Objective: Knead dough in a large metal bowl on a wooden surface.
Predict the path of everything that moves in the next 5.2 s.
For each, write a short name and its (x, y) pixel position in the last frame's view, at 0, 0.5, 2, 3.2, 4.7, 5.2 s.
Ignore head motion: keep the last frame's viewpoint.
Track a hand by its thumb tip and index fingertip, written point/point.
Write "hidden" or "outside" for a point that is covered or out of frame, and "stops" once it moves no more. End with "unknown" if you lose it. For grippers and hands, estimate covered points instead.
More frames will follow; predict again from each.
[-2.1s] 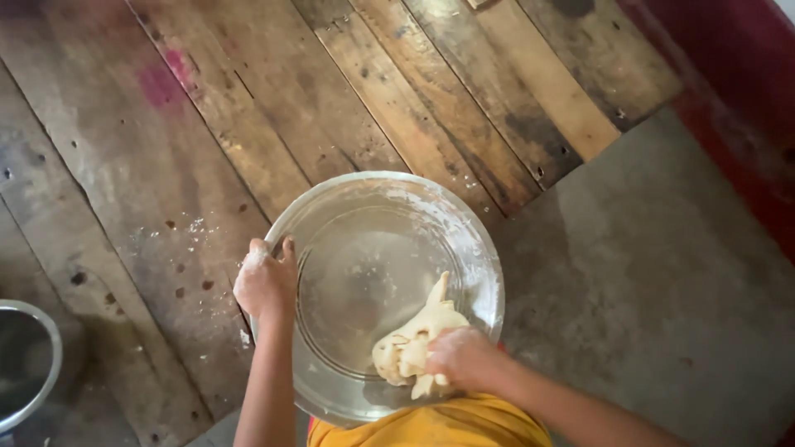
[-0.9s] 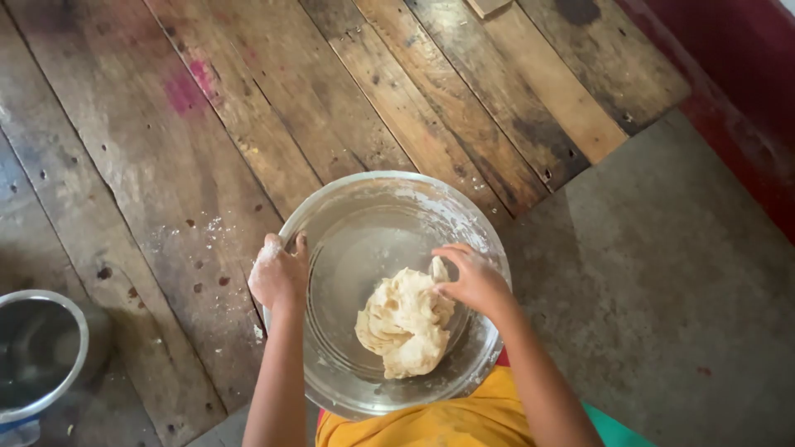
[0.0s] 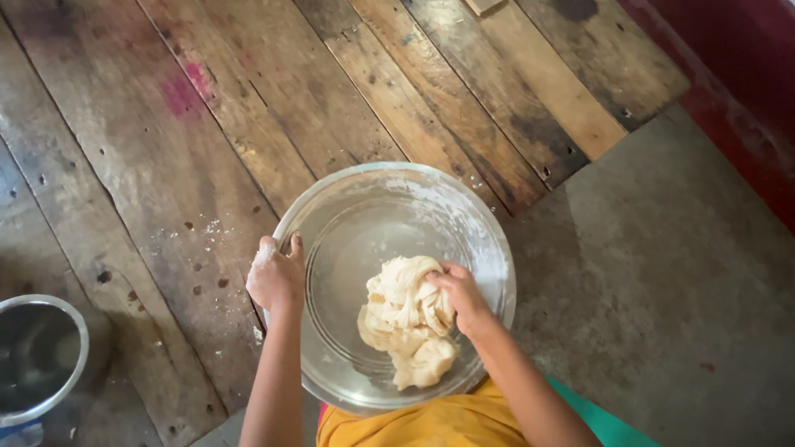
lump of pale dough: (407, 317) (429, 249) (409, 265) (420, 335) (398, 321) (391, 311)
left hand: (297, 236)/(274, 252) (307, 233)/(286, 247) (313, 229)/(288, 244) stops
right hand: (428, 275)/(421, 271) (443, 266)/(440, 248) (415, 263)/(418, 210) (457, 369)/(446, 366) (365, 308)/(375, 313) (356, 286)/(351, 279)

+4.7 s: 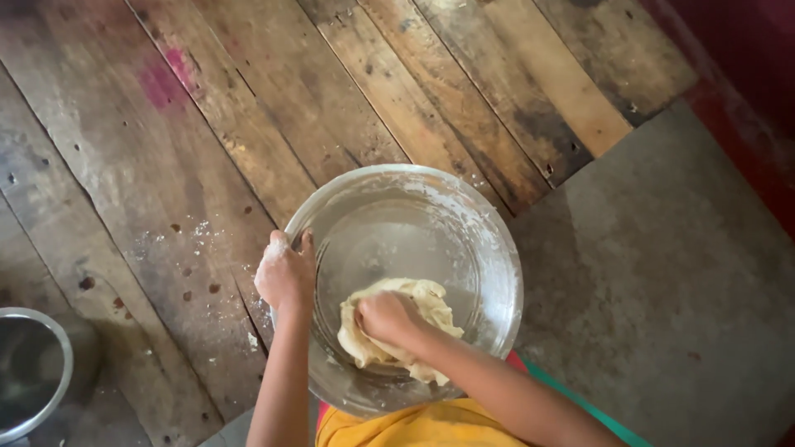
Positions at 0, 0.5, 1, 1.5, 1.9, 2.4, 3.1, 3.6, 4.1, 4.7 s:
lump of pale dough: (395, 325) (388, 316) (386, 312) (356, 283) (374, 299) (442, 290) (393, 283) (391, 287) (386, 285) (371, 274)
right hand: (361, 314)/(372, 319) (353, 293)/(347, 285) (405, 353)/(398, 313) (360, 294)/(353, 287) (383, 308)/(381, 278) (427, 314)/(425, 307) (352, 286)/(353, 284) (426, 378)/(417, 348) (397, 297)/(390, 288) (360, 273)/(354, 268)

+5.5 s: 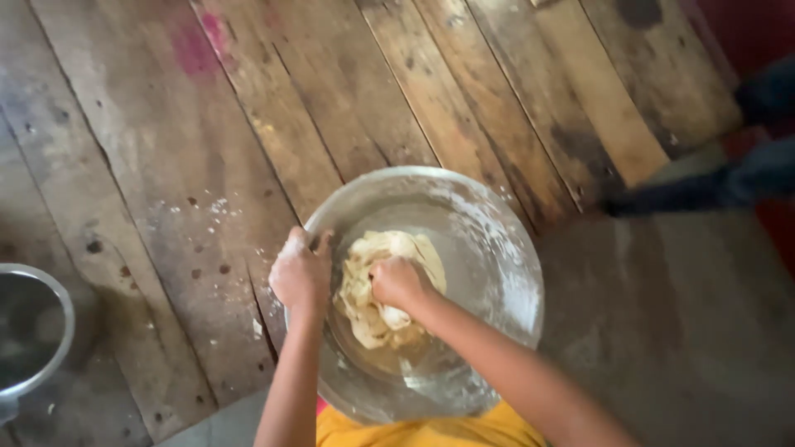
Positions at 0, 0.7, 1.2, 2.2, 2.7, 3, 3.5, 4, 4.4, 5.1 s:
large metal bowl: (414, 294) (412, 295) (412, 295) (412, 295) (413, 293) (411, 289) (414, 284) stops
lump of pale dough: (389, 287) (383, 280) (383, 279) (391, 287) (367, 326) (415, 369) (374, 327) (395, 270) (412, 262) (436, 337)
left hand: (329, 234)/(305, 244) (366, 292)/(360, 298) (396, 321)/(375, 310) (312, 245)/(286, 242) (320, 245)/(296, 240) (317, 250)/(298, 251) (318, 246)/(296, 247) (312, 255)/(293, 262) (318, 253)/(298, 258) (311, 247)/(299, 262)
right hand: (378, 278)/(377, 281) (405, 286)/(402, 287) (398, 318)/(406, 318) (445, 248)/(451, 231) (332, 336)/(322, 318) (423, 421)/(423, 417) (357, 328)/(344, 317) (419, 247)/(432, 233) (393, 230)/(418, 202) (440, 385)/(459, 393)

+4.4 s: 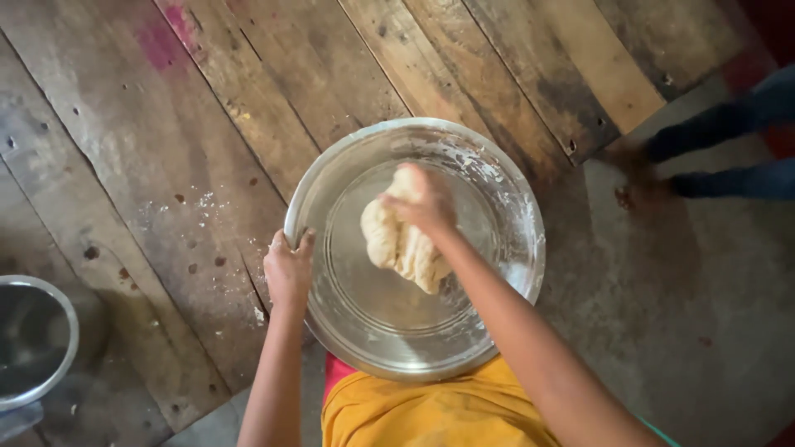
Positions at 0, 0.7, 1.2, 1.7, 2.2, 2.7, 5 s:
large metal bowl: (414, 248) (410, 251) (412, 244) (414, 245) (419, 247) (415, 242) (420, 229)
lump of pale dough: (405, 231) (436, 301) (408, 281) (394, 268) (370, 296) (412, 315) (378, 286)
left hand: (310, 232)/(292, 240) (302, 226)/(293, 244) (307, 224)/(294, 238) (305, 225)/(291, 244) (306, 227)/(290, 243) (305, 229)/(290, 246) (74, 255)/(88, 245)
right hand: (382, 201)/(405, 170) (443, 347)/(462, 353) (391, 272)/(399, 280) (458, 240)/(454, 230) (346, 284)/(339, 260) (426, 357)/(425, 347) (413, 327)/(397, 291)

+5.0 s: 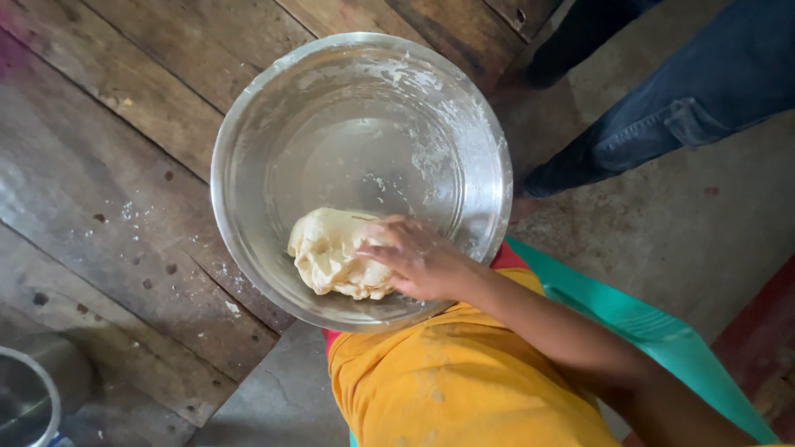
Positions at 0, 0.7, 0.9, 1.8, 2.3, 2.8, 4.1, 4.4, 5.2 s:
lump of pale dough: (342, 252) (346, 243) (342, 242) (385, 239) (330, 166) (381, 124) (379, 210) (369, 192) (372, 193)
left hand: (33, 310)/(45, 294) (244, 209)/(244, 233) (243, 207)/(239, 230) (246, 204)/(246, 231) (253, 216)/(246, 225) (252, 209)/(247, 228) (363, 202)/(363, 212) (349, 159)/(346, 177) (379, 218)/(376, 221)
right hand: (386, 286)/(354, 258) (309, 252)/(296, 247) (311, 239)/(302, 214) (359, 259)/(350, 251) (317, 157)/(316, 122) (398, 118)/(430, 86) (380, 204)/(386, 205) (359, 187)/(371, 192) (379, 210)/(384, 203)

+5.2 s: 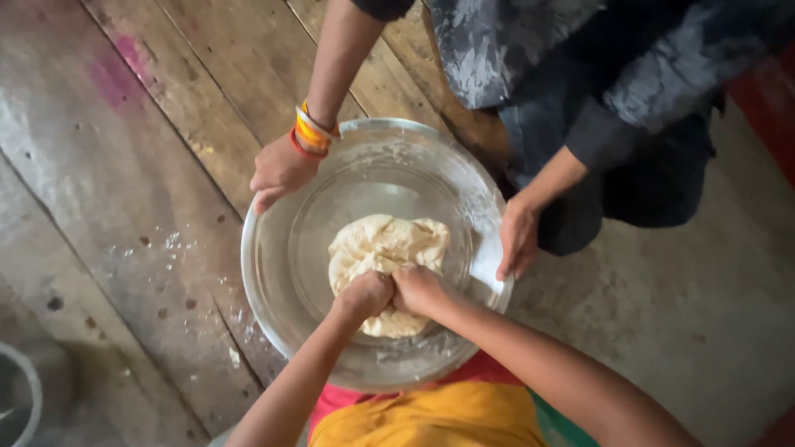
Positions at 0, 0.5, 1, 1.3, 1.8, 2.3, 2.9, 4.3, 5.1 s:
lump of pale dough: (389, 268) (385, 258) (387, 262) (386, 267) (389, 265) (387, 270) (389, 254) (379, 244) (382, 250)
left hand: (390, 294)/(386, 295) (382, 256)/(376, 267) (388, 313)/(385, 313) (387, 318)/(381, 323) (371, 282)/(374, 292) (391, 211)/(383, 223) (375, 213)/(376, 216) (376, 302)/(374, 304) (382, 251)/(381, 257)
right hand: (394, 289)/(400, 284) (390, 269)/(398, 266) (404, 308)/(405, 307) (398, 306)/(399, 303) (425, 284)/(418, 291) (395, 219)/(398, 222) (401, 228)/(394, 220) (393, 306)/(395, 308) (422, 249)/(417, 254)

